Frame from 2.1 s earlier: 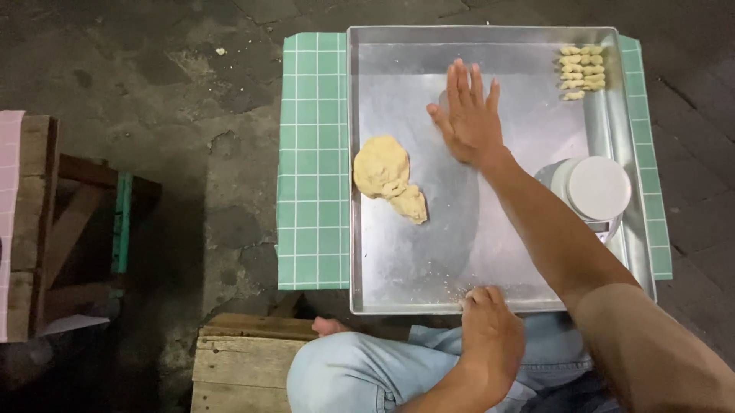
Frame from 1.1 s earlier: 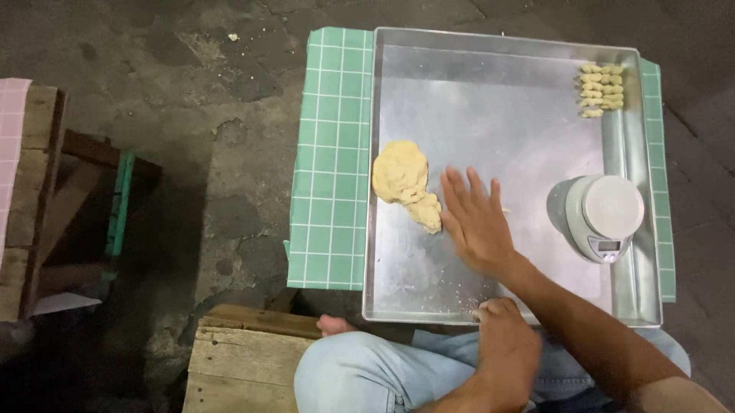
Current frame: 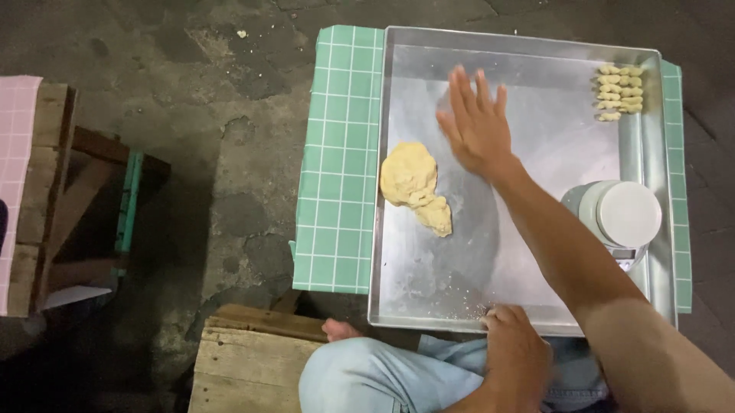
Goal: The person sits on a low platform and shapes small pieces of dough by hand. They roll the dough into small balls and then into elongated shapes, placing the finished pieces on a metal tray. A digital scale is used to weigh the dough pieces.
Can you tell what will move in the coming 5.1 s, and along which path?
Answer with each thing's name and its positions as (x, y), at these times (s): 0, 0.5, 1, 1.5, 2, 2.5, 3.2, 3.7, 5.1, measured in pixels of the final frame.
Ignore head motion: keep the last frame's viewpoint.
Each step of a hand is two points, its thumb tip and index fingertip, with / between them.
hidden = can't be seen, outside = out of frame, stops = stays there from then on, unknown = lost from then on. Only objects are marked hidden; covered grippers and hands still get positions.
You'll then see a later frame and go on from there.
thin strip of dough: hidden hidden hidden (500, 187) (450, 154) (466, 210) (487, 230) (502, 244) (497, 242)
left hand: (535, 341)/(517, 329) (528, 333)/(510, 315) (534, 336)/(511, 319) (530, 340)/(515, 326) (535, 337)/(513, 321) (530, 340)/(517, 330) (533, 337)/(513, 321) (526, 354)/(517, 337) (511, 290)/(488, 251)
right hand: (443, 115)/(454, 76) (458, 191)/(458, 151) (428, 92)/(428, 56) (461, 234)/(463, 188) (429, 112)/(429, 73) (465, 220)/(461, 179) (445, 180)/(443, 140) (517, 295)/(506, 257) (515, 276)/(509, 236)

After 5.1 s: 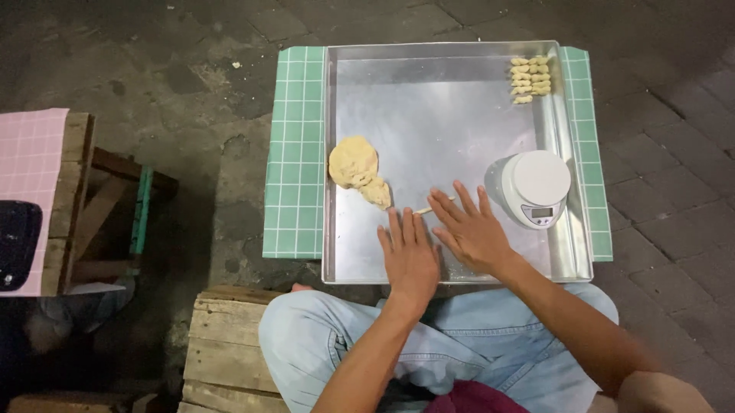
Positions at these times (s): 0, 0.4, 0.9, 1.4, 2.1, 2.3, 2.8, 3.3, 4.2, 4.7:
thin strip of dough: (427, 209) (414, 213) (424, 219) (430, 219) (442, 225) (441, 226) (443, 230) (448, 232) (460, 238) (461, 235)
left hand: (433, 243)/(415, 214) (414, 225)/(413, 217) (430, 243)/(415, 214) (415, 228)/(411, 226) (445, 254)/(423, 228) (429, 241)/(422, 232) (431, 241)/(422, 233) (431, 244)/(428, 245) (451, 246)/(444, 236) (441, 248)/(441, 246)
right hand: (436, 232)/(429, 200) (422, 228)/(411, 199) (438, 242)/(423, 207) (450, 246)/(437, 214) (459, 250)/(449, 219) (459, 248)/(449, 216) (455, 252)/(445, 219) (466, 261)/(454, 231) (471, 265)/(463, 229) (479, 268)/(474, 236)

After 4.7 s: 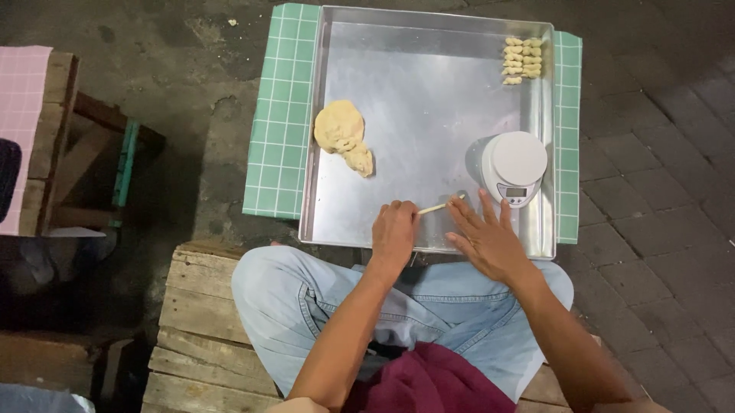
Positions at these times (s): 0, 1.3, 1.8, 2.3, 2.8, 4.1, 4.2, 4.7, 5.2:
thin strip of dough: (435, 206) hidden (399, 186) (417, 171) (427, 166) stops
left hand: (415, 218)/(416, 216) (388, 201)/(388, 204) (382, 175)/(385, 178) (408, 201)/(397, 168) (420, 174)/(419, 167) (426, 163)/(426, 154) (427, 164)/(426, 154) (430, 162)/(430, 150) (429, 166)/(426, 141)
right hand: (447, 238)/(447, 208) (452, 235)/(457, 203) (401, 207)/(414, 178) (413, 178)/(412, 173) (436, 160)/(430, 168) (436, 161)/(432, 174) (433, 163)/(433, 177) (433, 169)/(431, 181) (436, 160)/(429, 176)

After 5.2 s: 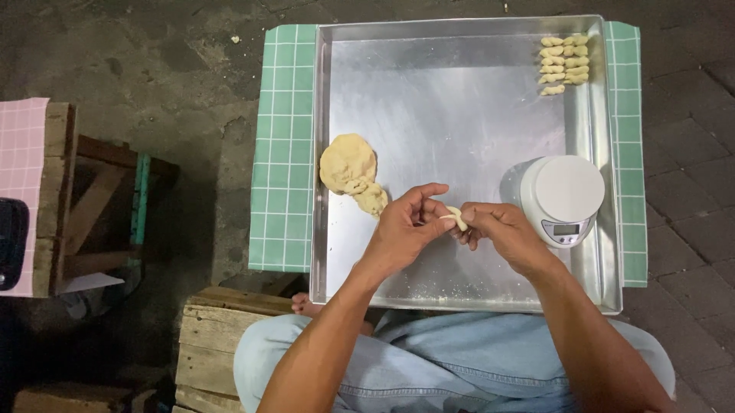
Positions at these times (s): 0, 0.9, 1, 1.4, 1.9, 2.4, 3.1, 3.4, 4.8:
left hand: (455, 225)/(449, 191) (456, 225)/(457, 213) (457, 225)/(460, 214) (457, 223)/(457, 210) (455, 221)/(454, 211) stops
right hand: (463, 212)/(456, 231) (460, 217)/(452, 221) (460, 219)/(453, 220) (463, 226)/(460, 219) (460, 232)/(464, 216) (458, 226)/(457, 211) (460, 227)/(458, 213) (460, 228)/(457, 214) (467, 231)/(467, 213)

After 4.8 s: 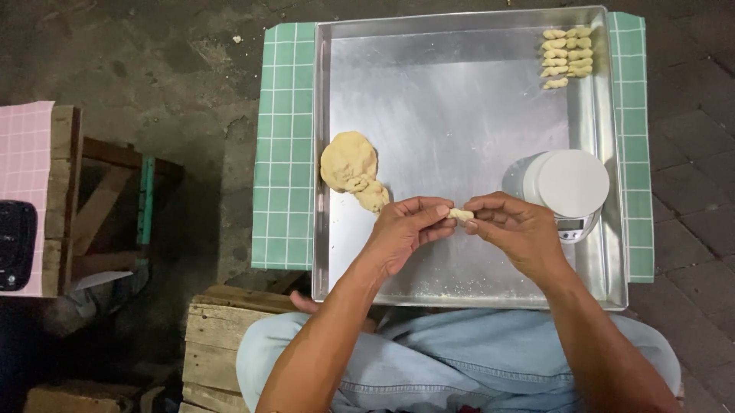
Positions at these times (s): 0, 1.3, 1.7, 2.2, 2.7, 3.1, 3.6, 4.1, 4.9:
thin strip of dough: (461, 215) (453, 221) (472, 193) (586, 83) (579, 83) stops
left hand: (447, 210)/(451, 205) (435, 228)/(451, 217) (473, 196)/(469, 186) (579, 86)/(575, 91) (567, 83)/(572, 84) (536, 138)/(535, 121) (420, 323)/(390, 321) (382, 313)/(371, 291) (386, 310)/(376, 308)
right hand: (467, 227)/(467, 209) (612, 162)/(617, 155) (719, 147)/(710, 151) outside outside outside (707, 162)/(696, 158) (632, 179)/(620, 176) (512, 250)/(500, 226)

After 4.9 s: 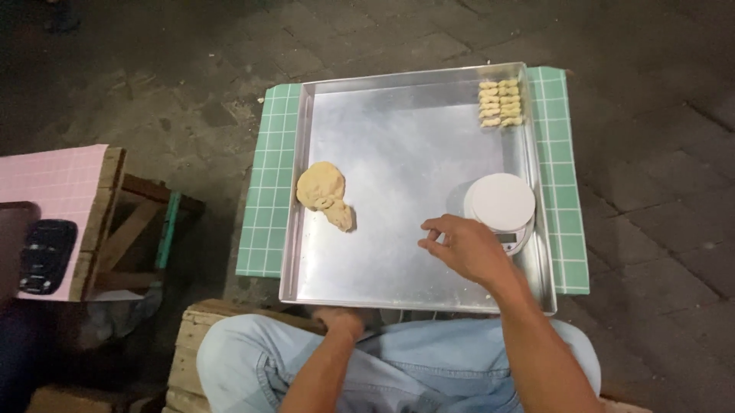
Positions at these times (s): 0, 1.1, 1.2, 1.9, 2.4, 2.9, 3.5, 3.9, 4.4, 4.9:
rough chunk of dough: (339, 216) (339, 216) (339, 216) (369, 206) (393, 212) (393, 213) (385, 207) (388, 209) (373, 215) (342, 199)
small pinch of dough: hidden hidden hidden hidden hidden hidden hidden hidden (395, 201) (493, 188)
left hand: (356, 322)/(349, 322) (356, 332)/(357, 333) (352, 331)/(357, 332) (368, 216)/(363, 204) (381, 214)/(380, 212) (383, 218)/(386, 220) (376, 202)/(387, 206) (383, 209)/(390, 211) (370, 226)/(371, 228) (330, 202)/(330, 200)
right hand: (430, 246)/(424, 227) (420, 250)/(416, 235) (412, 249)/(413, 237) (377, 231)/(382, 209) (399, 220)/(403, 208) (398, 218)/(398, 213) (401, 211)/(397, 209) (399, 211)/(404, 209) (403, 200)/(401, 195) (494, 185)/(495, 179)

